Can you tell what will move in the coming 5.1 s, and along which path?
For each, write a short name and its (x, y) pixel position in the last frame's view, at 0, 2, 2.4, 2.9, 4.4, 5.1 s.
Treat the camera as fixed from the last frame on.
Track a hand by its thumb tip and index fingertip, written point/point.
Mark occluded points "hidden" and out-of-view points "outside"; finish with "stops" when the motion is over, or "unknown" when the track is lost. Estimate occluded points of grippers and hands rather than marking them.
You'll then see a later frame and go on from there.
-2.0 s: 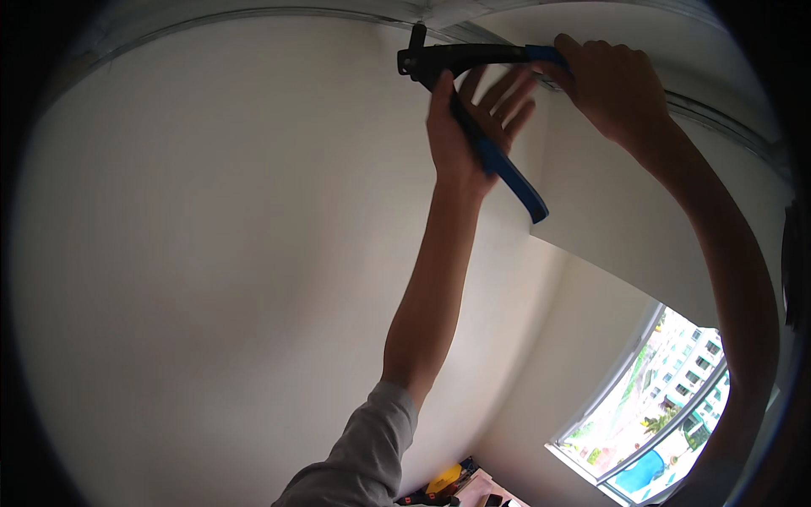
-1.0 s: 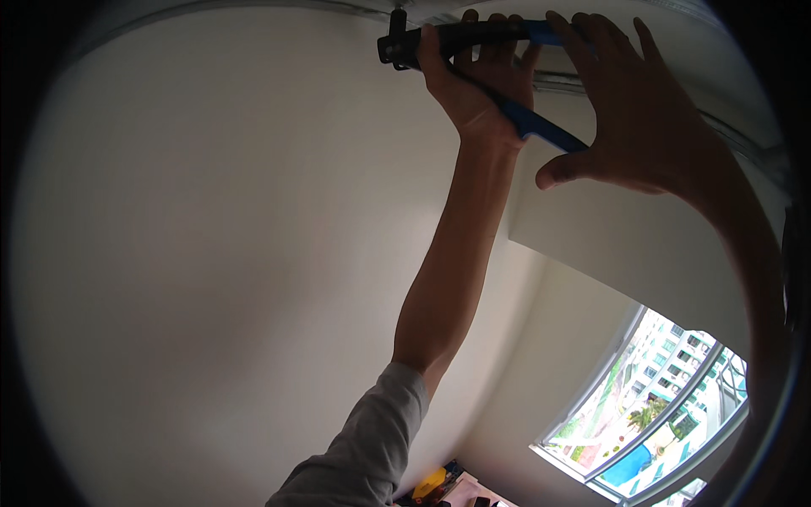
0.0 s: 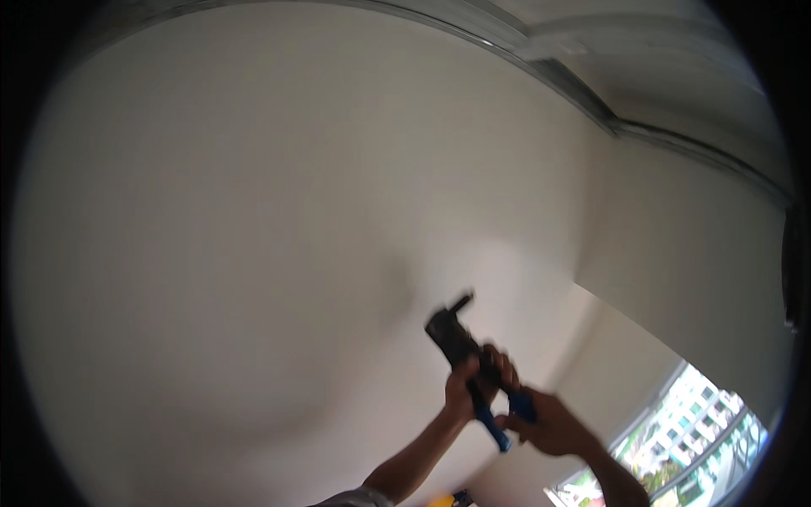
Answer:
black hand riveter with blue grips: (463, 352) (315, 490) (323, 485) (379, 490) outside outside
left hand: (464, 361)/(492, 366) (298, 502)/(318, 503) (320, 479)/(338, 483) outside outside outside
right hand: (494, 421)/(514, 418) (345, 495)/(349, 484) (348, 499)/(352, 488) outside/(429, 502) outside outside

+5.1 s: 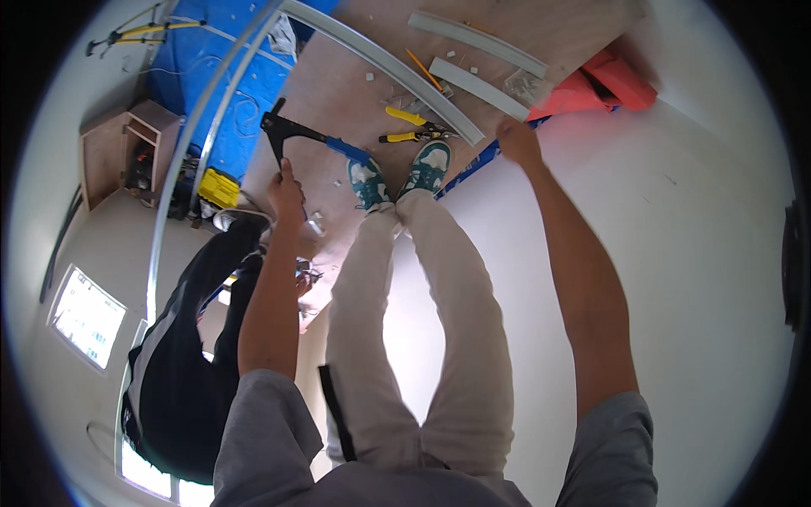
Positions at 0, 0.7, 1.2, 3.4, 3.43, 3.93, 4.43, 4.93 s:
black hand riveter with blue grips: (286, 131) (304, 121) (259, 138) hidden hidden hidden hidden hidden
short gray metal channel: (479, 39) (464, 25) (445, 79) outside outside outside stops
orange pencil: (475, 28) hidden hidden hidden hidden hidden outside outside
left hand: (284, 159)/(294, 178) (331, 154)/(308, 150) (364, 207)/(343, 192) outside outside outside stops
right hand: (499, 128)/(503, 125) (494, 33)/(493, 25) (487, 80)/(482, 61) outside outside outside outside outside

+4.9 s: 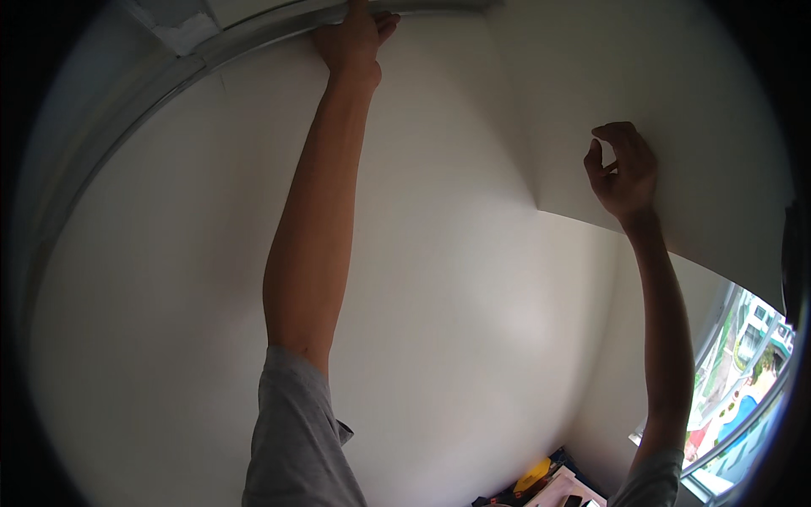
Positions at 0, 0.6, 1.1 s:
short gray metal channel: (342, 15) (326, 15) (336, 18)
orange pencil: (610, 167) (609, 174) (597, 152)
right hand: (598, 141)/(598, 132) (596, 146)/(594, 140) (622, 138)/(601, 125)

